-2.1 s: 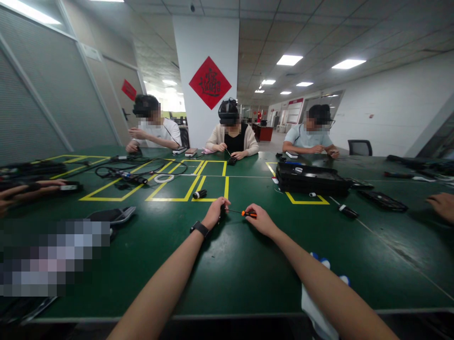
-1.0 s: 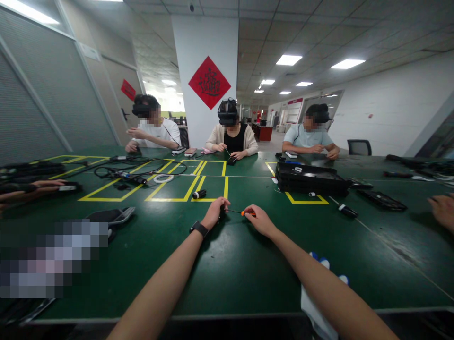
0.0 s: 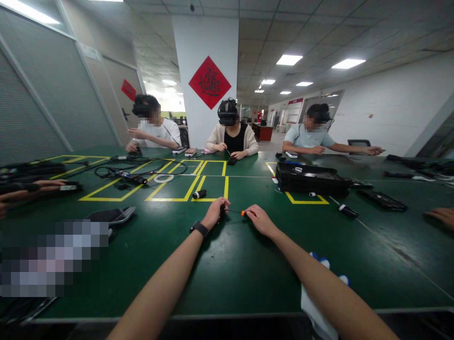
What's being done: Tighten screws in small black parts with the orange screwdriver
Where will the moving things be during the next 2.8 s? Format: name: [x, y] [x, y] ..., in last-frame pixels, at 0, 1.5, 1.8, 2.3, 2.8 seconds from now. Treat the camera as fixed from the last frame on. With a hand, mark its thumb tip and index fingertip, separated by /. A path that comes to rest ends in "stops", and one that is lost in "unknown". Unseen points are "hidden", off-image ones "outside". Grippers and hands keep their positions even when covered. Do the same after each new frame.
left hand: [224, 200]/[230, 204] [224, 200]/[230, 204] [223, 200]/[230, 204] [228, 200]/[228, 205] [230, 212]/[228, 206]

